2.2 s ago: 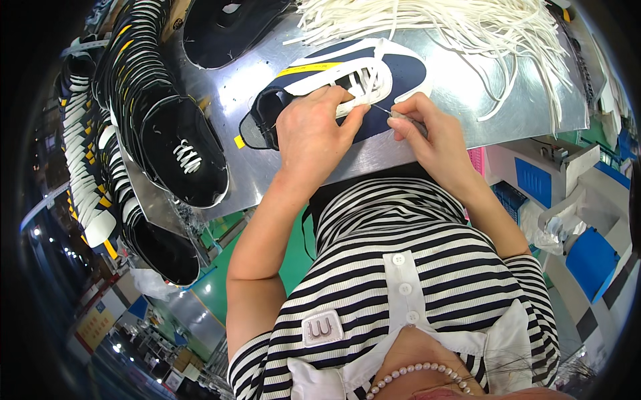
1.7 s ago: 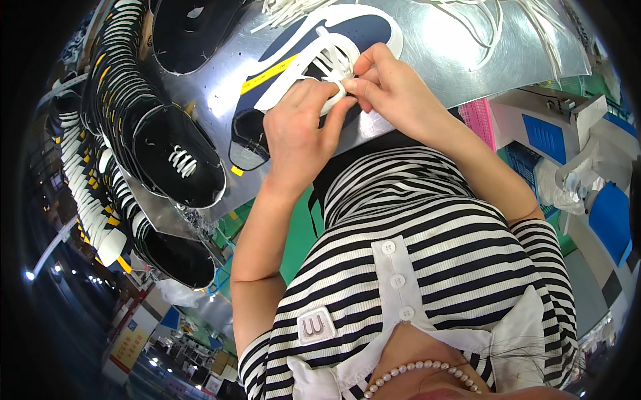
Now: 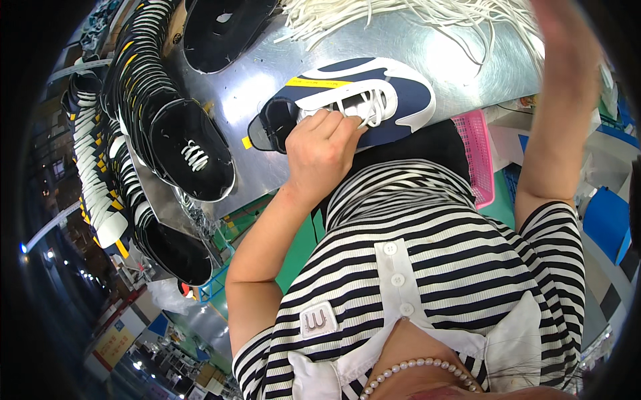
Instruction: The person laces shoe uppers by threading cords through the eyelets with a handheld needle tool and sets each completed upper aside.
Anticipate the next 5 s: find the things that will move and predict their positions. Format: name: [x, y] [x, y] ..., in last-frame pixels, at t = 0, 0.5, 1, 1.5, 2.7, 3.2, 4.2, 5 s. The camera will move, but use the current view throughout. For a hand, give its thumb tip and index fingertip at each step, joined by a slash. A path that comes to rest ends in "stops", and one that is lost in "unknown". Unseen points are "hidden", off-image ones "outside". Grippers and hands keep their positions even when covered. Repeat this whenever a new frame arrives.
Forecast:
navy and white shoe upper: [343, 104] [332, 114] [333, 116] [335, 115] [347, 87] [339, 90] [334, 80] [332, 83]
needle tool: hidden [371, 68] [393, 99] [371, 92] [379, 130] [400, 100] [384, 77] [390, 107]
white shoelace: hidden [367, 113] [365, 116] [361, 117] [356, 98] [367, 86] [350, 73] [349, 73]
left hand: [363, 128]/[358, 123] [355, 103]/[319, 81] [354, 106]/[327, 84] [334, 110]/[316, 87] [331, 68]/[311, 57] [349, 119]/[336, 101] [338, 89]/[321, 70] [351, 100]/[327, 93]

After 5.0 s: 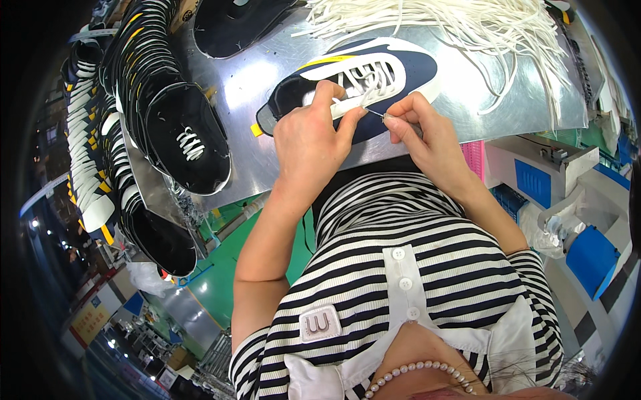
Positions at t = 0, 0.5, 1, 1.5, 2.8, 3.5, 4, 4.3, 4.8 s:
navy and white shoe upper: [349, 90] [336, 96] [341, 104] [343, 111] [179, 125] stops
navy and white shoe upper: [240, 20] [240, 20] [240, 20] [240, 20] [233, 1] [305, 79] [314, 74] [317, 75] [320, 92]
needle tool: [403, 123] [405, 111] [401, 54] [402, 56] hidden [405, 74] [382, 63] [385, 74] [400, 104]
white shoelace: [367, 82] [363, 86] [364, 95] [372, 94] [174, 132] stops
white shoelace: hidden hidden hidden hidden hidden [404, 122] [375, 104] [383, 112] [384, 121]
left hand: [363, 110]/[340, 99] [363, 122]/[360, 107] [340, 144]/[331, 122] [314, 141]/[325, 119] [202, 53]/[192, 57] [291, 99]/[271, 80] [327, 55]/[350, 68] [345, 70]/[360, 72] [354, 93]/[358, 91]
right hand: [388, 120]/[395, 118] [403, 109]/[400, 107] [401, 52]/[397, 45] [398, 64]/[393, 55] unknown

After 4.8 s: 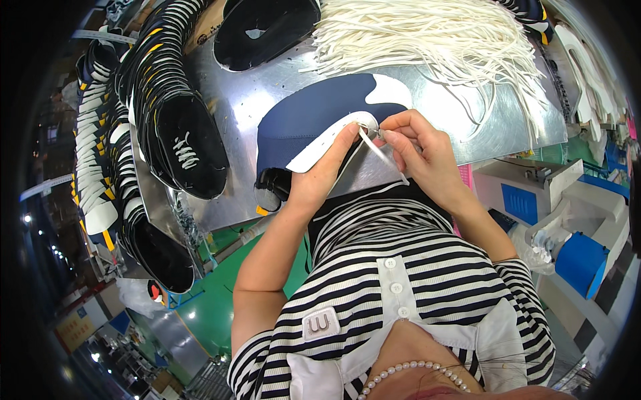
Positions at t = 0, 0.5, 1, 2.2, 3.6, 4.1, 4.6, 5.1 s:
navy and white shoe upper: [325, 125] [333, 167] [333, 118] [330, 118] [340, 113] [330, 121] [337, 135] [337, 139]
needle tool: [393, 137] [408, 111] [421, 88] [404, 114] hidden [428, 105] [424, 111] [424, 119]
white shoelace: [379, 152] [381, 162] [373, 151] [380, 139] [373, 89] [387, 165] [388, 176] [381, 171]
left hand: [354, 127]/[357, 125] [371, 147]/[366, 132] [341, 103]/[340, 113] [346, 136]/[339, 126] [361, 132]/[365, 122] [348, 148]/[345, 149] [345, 151]/[344, 145] [339, 147]/[339, 143]
right hand: [387, 136]/[384, 133] [372, 130]/[380, 126] [391, 97]/[394, 82] [382, 124]/[380, 116] [370, 132]/[373, 122] [406, 111]/[418, 95] [398, 124]/[409, 104] [398, 128]/[409, 111]

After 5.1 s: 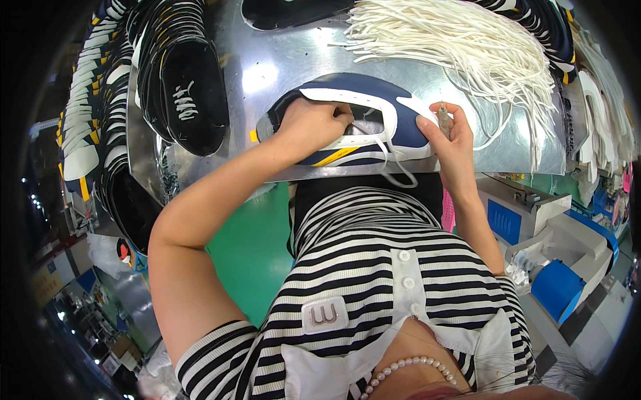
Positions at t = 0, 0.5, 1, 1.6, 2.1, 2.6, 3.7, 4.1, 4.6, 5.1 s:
navy and white shoe upper: [351, 118] [362, 103] [383, 89] [404, 78] [373, 97] [377, 103] [360, 106] [364, 107] [379, 102] [375, 103]
needle tool: [444, 119] [452, 118] [463, 112] [453, 96] [429, 95] [425, 109] hidden hidden [421, 133] [399, 135]
white shoelace: [389, 160] [385, 145] [391, 89] [419, 88] [405, 115] [405, 132] [397, 128] [326, 70] [400, 110] [396, 112]
left hand: [352, 127]/[351, 122] [317, 92]/[318, 87] [305, 94]/[309, 90] [404, 80]/[406, 72] [393, 75]/[380, 99] [393, 101]/[388, 96] [381, 106]/[381, 92] [150, 82]/[154, 50] [380, 126]/[375, 109] [384, 135]/[374, 123]
right hand: [417, 121]/[430, 108] [430, 119]/[434, 103] [447, 113]/[459, 97] [427, 94]/[427, 80] [414, 93]/[419, 81] [415, 109]/[420, 103] [408, 92]/[409, 84] [417, 82]/[422, 76] [419, 131]/[418, 123] [398, 138]/[401, 135]

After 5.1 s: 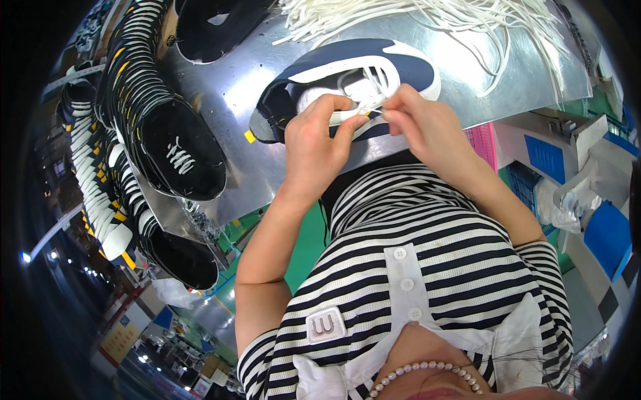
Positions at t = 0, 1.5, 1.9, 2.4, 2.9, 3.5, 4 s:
navy and white shoe upper: [343, 88] [334, 115] [342, 109] [351, 100] [342, 80] [329, 66] [334, 87]
needle tool: [386, 110] [376, 73] [368, 99] [433, 108] [395, 193] [413, 172] [402, 57]
white shoelace: [371, 88] [365, 110] [368, 119] [392, 104] [376, 103] [377, 95] [369, 73]
left hand: [367, 119]/[351, 109] [352, 100]/[325, 85] [352, 110]/[330, 93] [335, 95]/[313, 74] [359, 94]/[342, 82] [344, 91]/[337, 73] [371, 102]/[353, 86]
right hand: [385, 114]/[389, 109] [358, 89]/[353, 80] [372, 106]/[380, 97] [411, 115]/[422, 101] [413, 187]/[408, 184] [393, 187]/[388, 179] [376, 59]/[378, 48]

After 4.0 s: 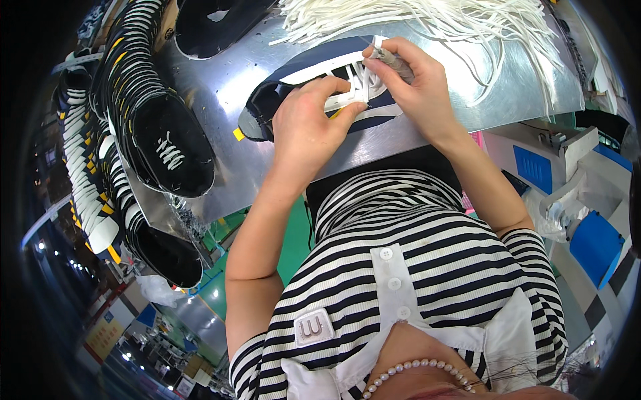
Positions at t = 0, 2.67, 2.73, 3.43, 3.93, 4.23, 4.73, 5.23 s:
navy and white shoe upper: [325, 90] [325, 117] [326, 117] [328, 112] [334, 116] [332, 116] [343, 99] [339, 93]
needle tool: [395, 63] [366, 73] [365, 74] [350, 101] [385, 85] [398, 120] [393, 205] [407, 133]
white shoelace: [361, 78] [363, 114] [363, 114] [354, 124] [366, 120] [359, 112] [350, 134] [359, 91]
left hand: [361, 107]/[345, 90] [348, 104]/[313, 85] [350, 102]/[316, 86] [345, 113]/[329, 94] [340, 112]/[317, 83] [343, 114]/[326, 83] [330, 82]/[323, 66] [340, 108]/[316, 74]
right hand: [369, 64]/[372, 54] [348, 84]/[343, 76] [347, 85]/[342, 76] [355, 105]/[361, 97] [367, 91]/[369, 76] [383, 106]/[370, 90] [364, 198]/[358, 196] [378, 136]/[374, 123]

